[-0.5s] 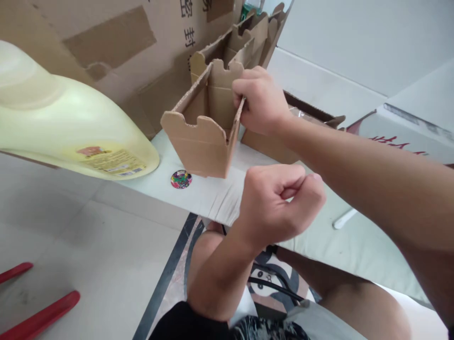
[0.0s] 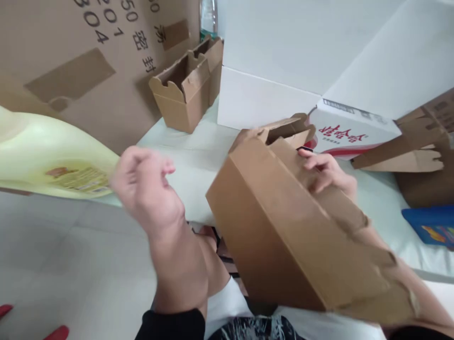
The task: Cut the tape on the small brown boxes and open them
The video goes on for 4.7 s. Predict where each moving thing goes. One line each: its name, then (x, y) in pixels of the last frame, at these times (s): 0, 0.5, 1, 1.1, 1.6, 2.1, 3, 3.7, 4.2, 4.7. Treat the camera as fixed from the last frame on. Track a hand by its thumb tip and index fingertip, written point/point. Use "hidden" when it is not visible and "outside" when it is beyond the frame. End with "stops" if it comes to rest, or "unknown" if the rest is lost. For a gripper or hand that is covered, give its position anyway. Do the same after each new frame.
small brown cardboard box: (302, 231) (306, 223) (270, 203) (263, 186) (273, 184) (287, 175) (276, 182) (266, 177) (278, 149) (291, 194)
white utility knife: (312, 200) (312, 200) (312, 200) (312, 200) (312, 200) (312, 200) (312, 200) (322, 190) (353, 170) (344, 175)
left hand: (157, 158)/(160, 179) (289, 166)/(282, 138) (270, 153)/(272, 173) (260, 150)/(265, 170) (258, 154)/(262, 170) (287, 162)/(286, 172) (275, 163)/(277, 161) (263, 154)/(267, 152) unknown
right hand: (307, 186)/(310, 197) (347, 193)/(359, 206) (375, 180)/(363, 173) (378, 187)/(363, 174) (347, 184)/(324, 167) (317, 172)/(314, 167) (323, 168)/(311, 173) (317, 183)/(307, 178) (339, 177)/(337, 149) (330, 178)/(325, 158)

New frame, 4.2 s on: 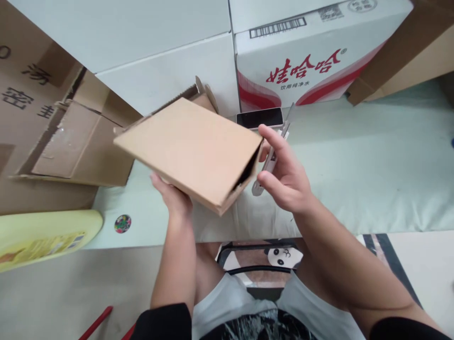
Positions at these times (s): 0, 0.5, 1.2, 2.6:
small brown cardboard box: (195, 151) (261, 182) (265, 183) (266, 185)
white utility knife: hidden (305, 148) hidden (293, 192)
right hand: (255, 176)/(252, 126) (276, 163)/(268, 131) (341, 113)/(321, 138) (273, 180)/(271, 175)

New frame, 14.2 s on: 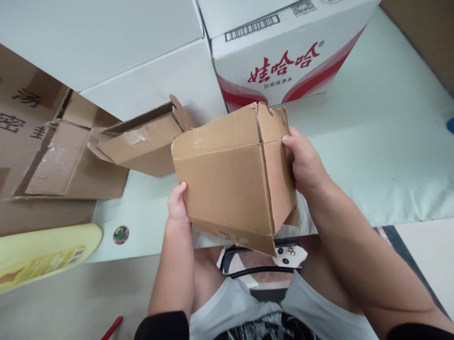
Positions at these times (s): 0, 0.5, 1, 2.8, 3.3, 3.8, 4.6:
small brown cardboard box: (234, 178) (235, 175) (247, 180) (214, 151) (212, 153) (213, 155) (215, 142)

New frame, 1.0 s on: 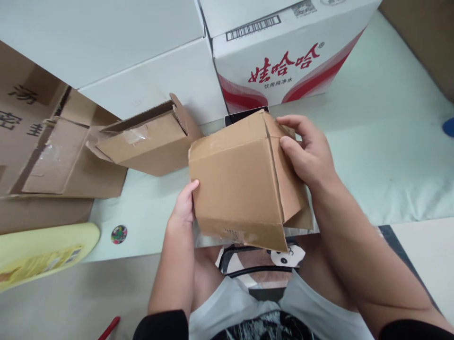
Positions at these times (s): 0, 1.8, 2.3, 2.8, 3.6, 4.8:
small brown cardboard box: (247, 179) (214, 151) (212, 152) (213, 155) (215, 142) (293, 91)
left hand: (200, 180)/(204, 176) (166, 174)/(172, 166) (173, 175)/(177, 170) (174, 177)/(178, 171) (168, 176)/(181, 169) (197, 175)/(193, 170)

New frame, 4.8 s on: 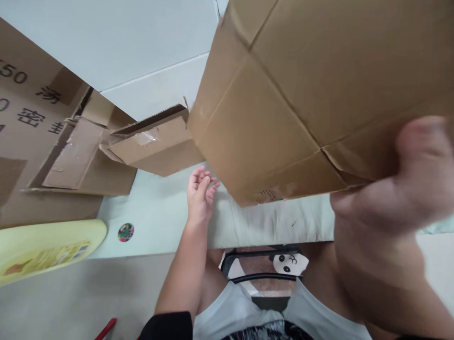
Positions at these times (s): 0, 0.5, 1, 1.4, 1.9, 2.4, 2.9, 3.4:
small brown cardboard box: (312, 99) (225, 208) (226, 204) (227, 185) (228, 175) (234, 178) (228, 175) (239, 182)
right hand: (371, 128)/(354, 91) (259, 235)/(232, 232) (264, 235)/(229, 228) (256, 210)/(243, 185) (254, 190)/(252, 170) (247, 204)/(243, 185) (250, 210)/(239, 193) (226, 195)/(239, 165)

